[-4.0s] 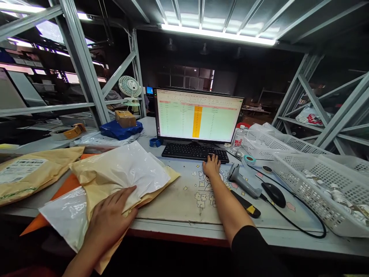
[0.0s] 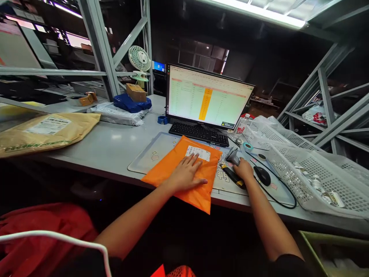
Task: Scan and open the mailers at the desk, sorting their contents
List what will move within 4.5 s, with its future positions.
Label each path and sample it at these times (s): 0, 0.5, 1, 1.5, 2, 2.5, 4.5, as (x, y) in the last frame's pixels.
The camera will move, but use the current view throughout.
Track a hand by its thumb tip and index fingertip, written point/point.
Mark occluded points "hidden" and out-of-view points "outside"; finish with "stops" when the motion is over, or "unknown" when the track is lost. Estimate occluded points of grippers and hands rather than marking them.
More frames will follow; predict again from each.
orange plastic mailer: (187, 171) (186, 170) (184, 173) (147, 165) (144, 167) (140, 166) (157, 159)
gray barcode scanner: (235, 158) (220, 146) (218, 147) (233, 153) (237, 159) stops
black and yellow utility knife: (233, 176) (233, 176) (233, 176) (233, 176) (233, 176) (233, 176) (218, 158)
left hand: (207, 183)/(202, 163) (214, 186)/(207, 168) (212, 186)/(206, 169) (172, 168)/(168, 158) (167, 167)/(164, 158) (168, 167)/(164, 158) (135, 155)/(133, 164)
right hand: (234, 166)/(239, 162) (223, 157)/(222, 156) (221, 156)/(218, 153) (230, 158)/(235, 155) (207, 143)/(213, 137) (206, 142)/(210, 137) (222, 163)/(220, 158)

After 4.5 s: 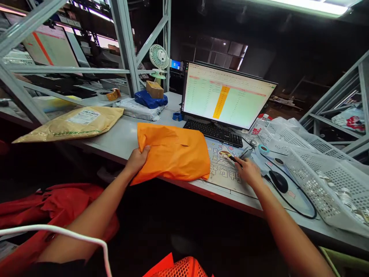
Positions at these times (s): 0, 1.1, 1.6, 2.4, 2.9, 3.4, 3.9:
orange plastic mailer: (172, 152) (180, 164) (182, 162) (184, 157) (183, 156) (184, 170) (185, 187)
black and yellow utility knife: (232, 157) (239, 169) stops
yellow and clear packet: hidden hidden hidden hidden (179, 153) (179, 153) (173, 186)
left hand: (153, 147)/(151, 156) (185, 151)/(186, 145) (187, 151)/(187, 149) (183, 138)/(183, 133) unknown
right hand: (235, 162)/(233, 157) (178, 176)/(181, 164) (179, 176)/(181, 164) (177, 154)/(179, 148) (179, 171)/(178, 173) (205, 195)/(204, 200) (215, 177)/(211, 176)

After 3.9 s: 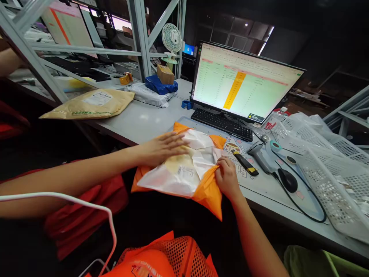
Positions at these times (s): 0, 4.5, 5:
gray barcode scanner: (262, 157) (262, 157) (257, 152)
yellow and clear packet: (176, 171) (185, 136) (182, 136)
yellow and clear packet: hidden (162, 144) (185, 145)
left hand: (169, 156)/(187, 152) (194, 161)/(193, 144) (201, 170)/(201, 147)

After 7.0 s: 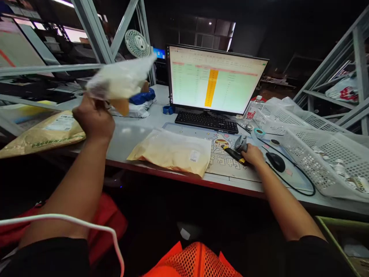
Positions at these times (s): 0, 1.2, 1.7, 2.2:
yellow and clear packet: (120, 81) (125, 136) stops
left hand: (104, 101)/(104, 99) (150, 145)/(142, 137) unknown
right hand: (242, 152)/(246, 148) (239, 146)/(241, 140) (213, 129)/(217, 122) (214, 130)/(219, 126)

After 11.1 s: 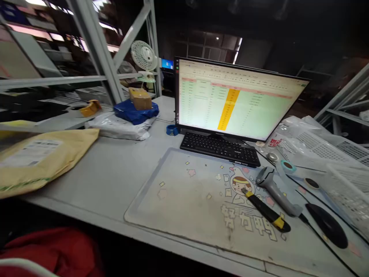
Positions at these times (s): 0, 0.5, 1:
tan padded mailer with label: (37, 159) outside (135, 201)

